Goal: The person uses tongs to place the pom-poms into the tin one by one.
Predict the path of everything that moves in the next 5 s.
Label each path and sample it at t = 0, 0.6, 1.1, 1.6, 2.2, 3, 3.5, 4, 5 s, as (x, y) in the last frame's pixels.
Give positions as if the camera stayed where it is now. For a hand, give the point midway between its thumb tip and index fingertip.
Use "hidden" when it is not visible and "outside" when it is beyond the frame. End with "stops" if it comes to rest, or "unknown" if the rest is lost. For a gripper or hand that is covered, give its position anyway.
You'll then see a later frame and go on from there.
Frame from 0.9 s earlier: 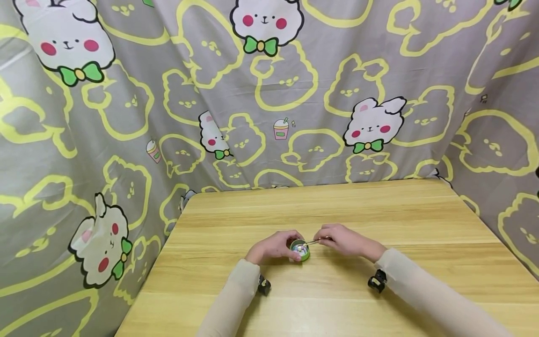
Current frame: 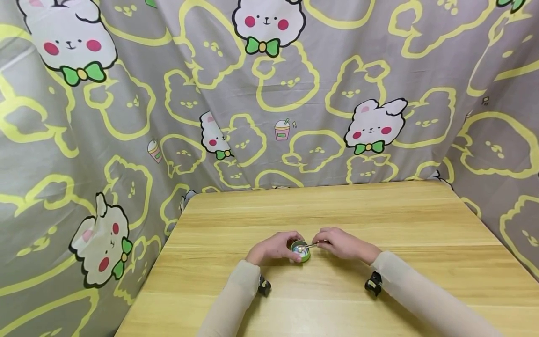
metal tweezers: (316, 243) (316, 242) (316, 242) (319, 239) (327, 232) (338, 226) stops
right hand: (315, 247) (315, 246) (316, 247) (318, 242) (327, 235) (339, 228) (343, 227) stops

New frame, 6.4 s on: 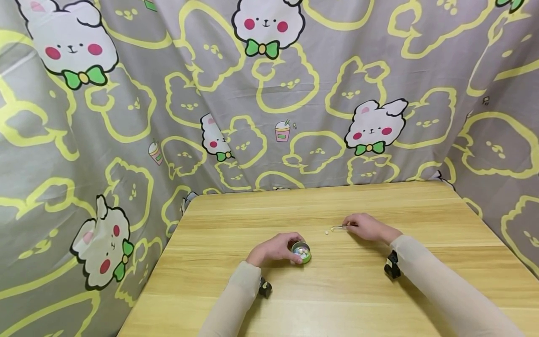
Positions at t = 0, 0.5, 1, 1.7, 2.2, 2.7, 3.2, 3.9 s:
metal tweezers: (344, 227) (345, 226) (347, 227) (344, 229) (340, 231) (333, 235) (326, 240) (320, 245)
small yellow pom-pom: (333, 229) (333, 229) (333, 229) (332, 231) (328, 233) (320, 238) (312, 244) (307, 249)
right hand: (347, 228) (346, 228) (348, 228) (345, 231) (340, 234) (332, 237) (326, 243) (318, 247)

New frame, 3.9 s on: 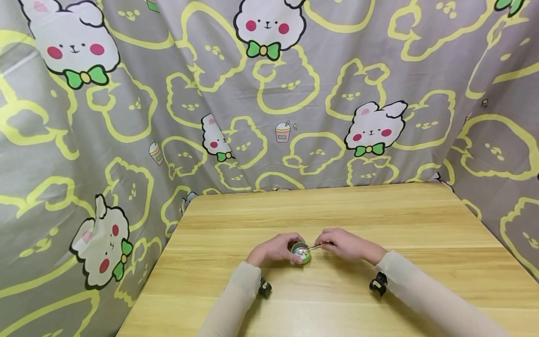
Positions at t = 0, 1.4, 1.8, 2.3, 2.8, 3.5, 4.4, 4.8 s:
metal tweezers: (320, 245) (318, 244) (319, 241) (325, 232) (334, 226) (340, 228) stops
right hand: (318, 248) (316, 247) (318, 244) (325, 235) (334, 228) (340, 230) stops

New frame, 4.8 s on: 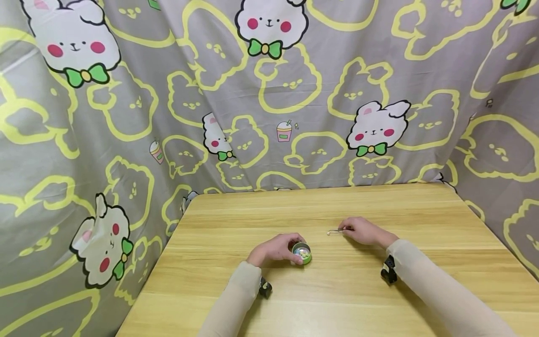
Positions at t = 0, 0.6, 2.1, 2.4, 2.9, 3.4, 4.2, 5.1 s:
metal tweezers: (341, 230) (341, 230) (339, 235) (337, 236) (334, 238) (330, 240) (323, 245) (318, 244)
small white pom-pom: (328, 233) (328, 233) (326, 237) (324, 239) (320, 241) (317, 243) (309, 249) (306, 251)
right hand: (342, 232) (342, 233) (339, 238) (337, 239) (333, 240) (330, 243) (322, 247) (317, 247)

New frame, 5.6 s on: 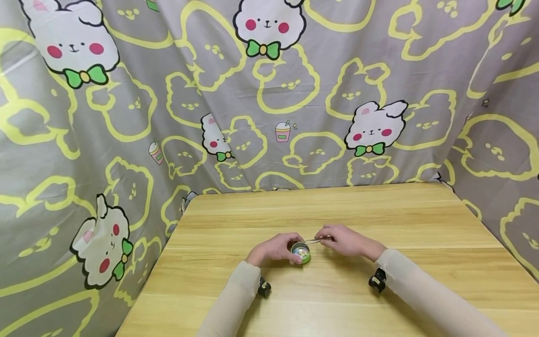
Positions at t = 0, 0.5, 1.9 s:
metal tweezers: (319, 240) (328, 233) (339, 239)
right hand: (318, 243) (328, 236) (341, 242)

